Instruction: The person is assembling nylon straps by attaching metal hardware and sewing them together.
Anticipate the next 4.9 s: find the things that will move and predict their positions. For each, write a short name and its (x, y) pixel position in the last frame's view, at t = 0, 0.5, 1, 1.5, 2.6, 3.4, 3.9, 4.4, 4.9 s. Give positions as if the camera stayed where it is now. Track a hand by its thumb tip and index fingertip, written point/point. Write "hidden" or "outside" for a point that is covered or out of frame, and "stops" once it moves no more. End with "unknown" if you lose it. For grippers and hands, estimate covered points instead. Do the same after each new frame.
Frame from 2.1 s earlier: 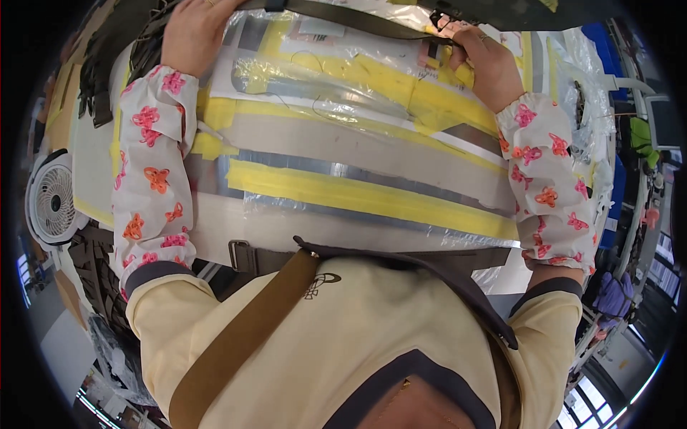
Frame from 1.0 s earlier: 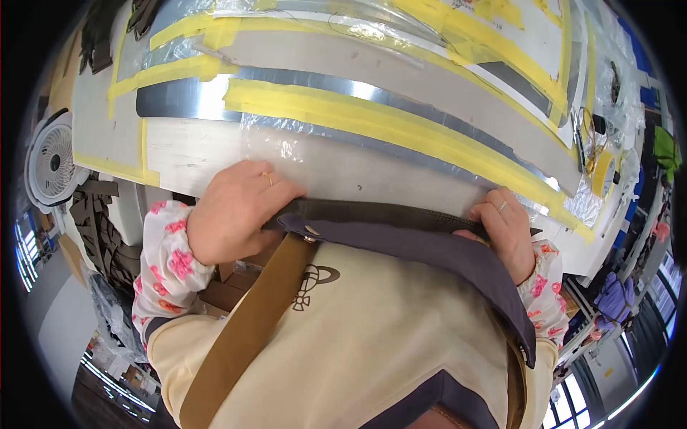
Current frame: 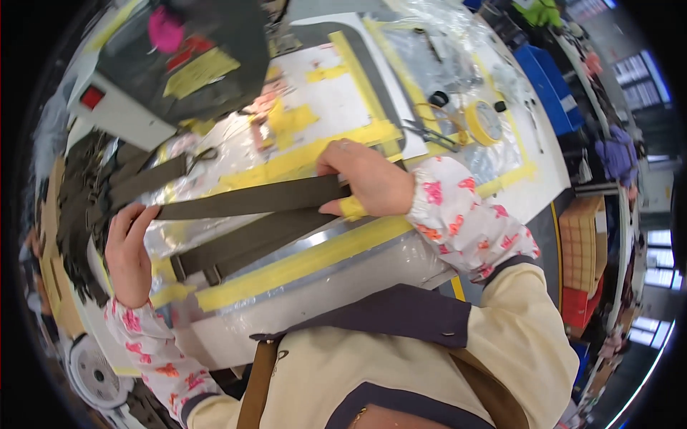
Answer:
olive nylon strap with buckle: (252, 199) (246, 191) (222, 192) (214, 199) (213, 194) (211, 187) (221, 191) stops
small black keeper loop: (500, 106) (507, 109) (472, 81) (311, 128) (299, 179) (195, 197) (149, 208) (143, 213) (148, 214)
clear plastic bag: (432, 48) (432, 48) (432, 48) (432, 48) (432, 48) (432, 48) (440, 64) (452, 44) (449, 43)
left hand: (142, 234)/(153, 210) (218, 224)/(225, 194) (304, 184)/(303, 152) (273, 176)/(281, 165) (290, 190)/(283, 173) (287, 174)/(287, 149) (323, 194)/(302, 171) (295, 170)/(294, 165) (292, 177)/(293, 159)
right hand: (330, 207)/(327, 173) (500, 100)/(502, 94) (470, 83)/(473, 90) (330, 126)/(317, 133) (318, 171)/(317, 171) (358, 90)/(362, 67) (458, 50)/(465, 52) (464, 14)/(465, 12) (404, 78)/(399, 72)

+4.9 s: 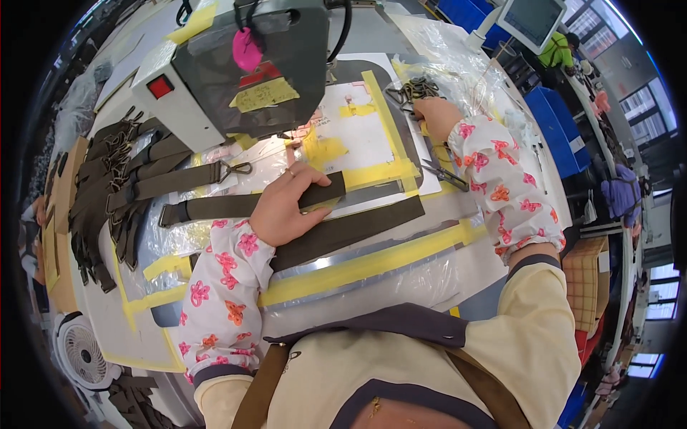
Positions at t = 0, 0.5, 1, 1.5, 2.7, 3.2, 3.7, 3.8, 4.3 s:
olive nylon strap with buckle: (247, 205) (238, 207) (227, 208) (236, 212) (237, 211) (233, 219) (237, 219) (233, 219) (227, 219)
small black keeper loop: (180, 212) (178, 218) (168, 216) (184, 216) (186, 215) (193, 222) (194, 220) (195, 223) (192, 227)
metal snap hook: hidden (369, 143) (326, 170) hidden hidden hidden hidden hidden hidden
left hand: (316, 201)/(320, 185) (314, 185)/(311, 172) (308, 180)/(304, 175) (318, 196)/(316, 187) (317, 193)/(308, 169) (301, 186)/(302, 176) (301, 194)/(306, 171) (302, 188)/(302, 185) (303, 187)/(303, 189)
right hand: (421, 119)/(418, 113) (376, 130)/(379, 122) (335, 170)/(335, 163) (324, 183)/(327, 173) (312, 173)/(313, 177) (310, 182)/(315, 202) (313, 171)/(311, 193) (313, 177)/(314, 198) (312, 181)/(315, 192)

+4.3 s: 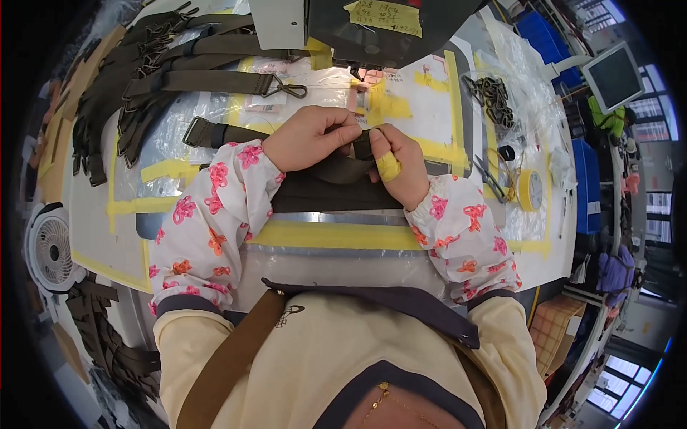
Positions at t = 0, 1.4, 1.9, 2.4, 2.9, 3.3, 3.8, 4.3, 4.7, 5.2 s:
olive nylon strap with buckle: (261, 139) (314, 78) (304, 87) (286, 87) (268, 95) (265, 95) (269, 91) (270, 89) (259, 91) (264, 81)
small black keeper loop: (218, 135) (249, 103) (237, 102) (219, 103) (214, 102) (213, 101) (227, 97) (230, 94) (215, 95) (218, 85)
left hand: (358, 135)/(354, 138) (346, 116)/(358, 101) (350, 117)/(355, 104) (345, 123)/(348, 111) (336, 115)/(354, 102) (334, 115)/(354, 105) (348, 113)/(358, 106) (337, 112)/(358, 103) (318, 107)/(344, 98) (320, 93)/(345, 88)
right hand: (369, 133)/(366, 146) (375, 103)/(384, 85) (369, 115)/(372, 89) (374, 117)/(368, 101) (378, 122)/(372, 105) (378, 120)/(370, 108) (386, 119)/(377, 107) (396, 124)/(380, 106) (383, 121)/(370, 109) (391, 115)/(370, 96)

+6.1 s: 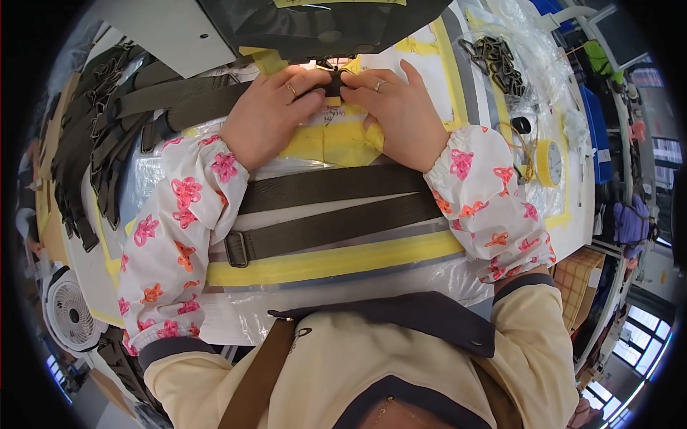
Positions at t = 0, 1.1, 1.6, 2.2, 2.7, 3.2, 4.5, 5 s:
olive nylon strap with buckle: (220, 103) (212, 85) (233, 89) (156, 107) (158, 99) stops
olive nylon strap with buckle: (317, 187) (317, 187) (317, 187) (317, 187) (287, 206) (288, 153) (262, 158) (252, 158)
small black keeper loop: (164, 127) hidden hidden (86, 128) hidden hidden hidden hidden
small black keeper loop: (521, 125) (521, 125) (521, 125) (521, 125) (521, 125) (521, 125) (417, 112) (394, 137)
metal snap hook: hidden hidden (336, 68) (224, 91) (247, 91) stops
left hand: (301, 104)/(318, 91) (294, 80)/(317, 71) (164, 136)/(163, 103) (83, 135)/(91, 103) (171, 236)/(165, 201) (139, 197)/(149, 168) (350, 156)/(378, 117) (351, 160)/(370, 139)
right hand: (375, 114)/(348, 92) (380, 88)/(346, 73) (365, 92)/(348, 77) (262, 124)/(253, 113) (369, 193)/(355, 156) (410, 160)/(416, 145) (422, 121)/(427, 101) (407, 132)/(390, 121)

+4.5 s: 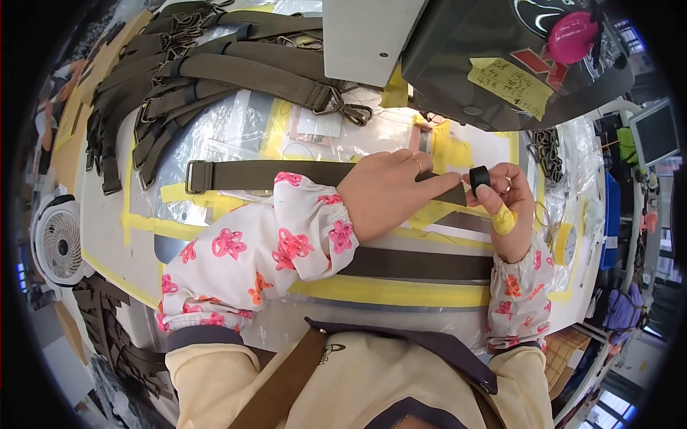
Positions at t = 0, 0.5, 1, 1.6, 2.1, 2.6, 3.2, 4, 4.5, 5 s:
olive nylon strap with buckle: (327, 174) (319, 171) (323, 182) (351, 179) (330, 171) (337, 155) (312, 153) (310, 164) (309, 164) (307, 169)
small black keeper loop: (480, 179) (456, 194) (377, 171) (248, 144) (247, 141) (252, 137) (239, 127) (295, 133) (293, 138) (273, 152)
left hand: (415, 199)/(450, 174) (418, 203)/(442, 192) (431, 225)/(438, 194) (252, 165)/(266, 134) (413, 216)/(431, 188) (429, 209)/(440, 191) (415, 164)/(411, 156) (417, 186)/(423, 171) (412, 179)/(415, 167) (411, 174)/(415, 161)
right hand: (482, 188)/(487, 172) (468, 193)/(454, 179) (428, 216)/(421, 208) (469, 210)/(460, 189) (538, 148)/(533, 139) (546, 150)/(548, 144) (446, 194)/(455, 187) (419, 174)/(409, 181) (426, 178)/(411, 198) (433, 168)/(415, 185)

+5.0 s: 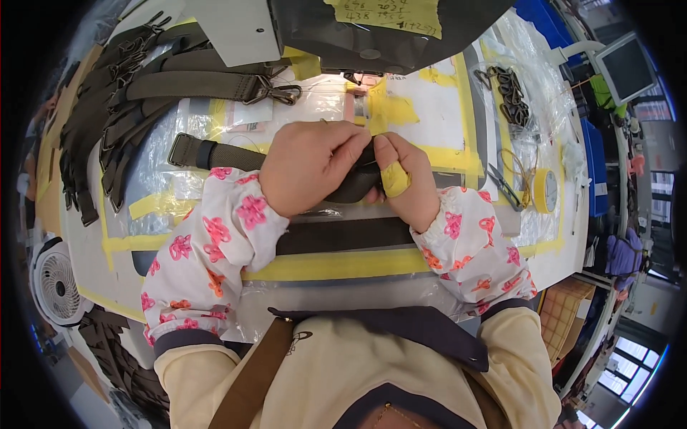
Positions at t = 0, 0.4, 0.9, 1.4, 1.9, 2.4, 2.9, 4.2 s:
olive nylon strap with buckle: (255, 162) (261, 153) (322, 126) (295, 96) (297, 99) (281, 106) (263, 112) (250, 99)
small black keeper loop: (205, 154) (224, 153) (232, 140) (221, 130) (216, 131) (197, 136) (192, 131) (188, 110)
metal snap hook: hidden hidden (419, 178) (400, 133) (395, 103) (373, 108) hidden hidden
left hand: (354, 145)/(356, 131) (369, 146)/(359, 146) (358, 147)/(359, 120) (351, 127)/(356, 113) (346, 128)/(356, 114) (352, 137)/(354, 122) (336, 136)/(351, 117) (326, 114)/(343, 102)
right hand: (378, 134)/(364, 157) (383, 141)/(377, 150) (395, 114)/(377, 136) (400, 109)/(389, 104) (376, 115)/(379, 90) (374, 121)/(368, 97) (386, 129)/(368, 111) (395, 129)/(373, 110)

